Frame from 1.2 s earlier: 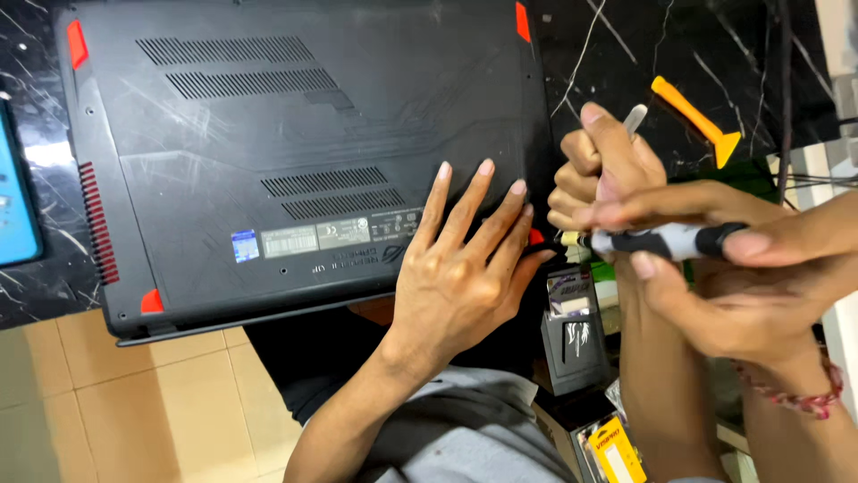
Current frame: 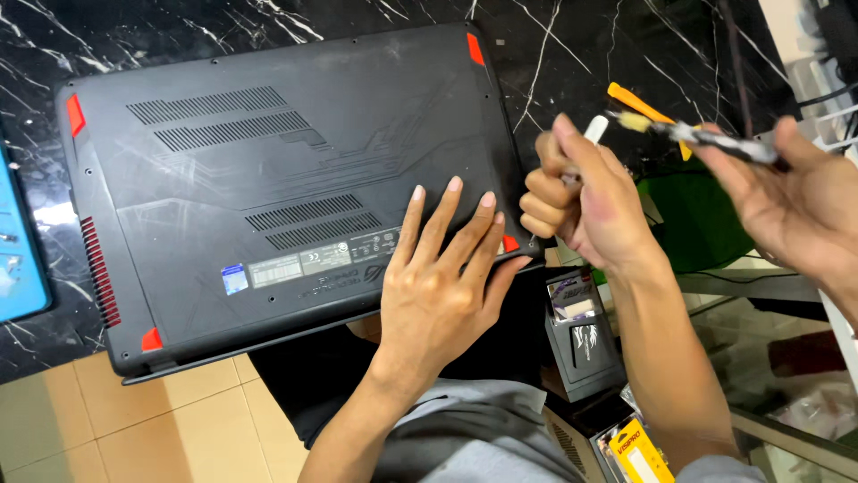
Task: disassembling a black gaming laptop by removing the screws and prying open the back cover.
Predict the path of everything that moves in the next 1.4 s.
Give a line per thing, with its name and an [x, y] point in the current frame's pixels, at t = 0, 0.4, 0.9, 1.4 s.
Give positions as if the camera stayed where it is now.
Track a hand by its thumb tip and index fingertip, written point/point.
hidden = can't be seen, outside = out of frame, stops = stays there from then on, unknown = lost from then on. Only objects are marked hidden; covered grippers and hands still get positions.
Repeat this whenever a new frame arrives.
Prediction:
metal tweezers: [571, 172] [573, 178] [544, 176] [522, 188]
left hand: [529, 251]/[503, 219] [532, 251]/[512, 220] [533, 250]/[515, 221] [538, 271]/[555, 164]
right hand: [558, 118]/[580, 180] [589, 143]/[565, 173] [524, 160]/[534, 195] [540, 182]/[546, 228]

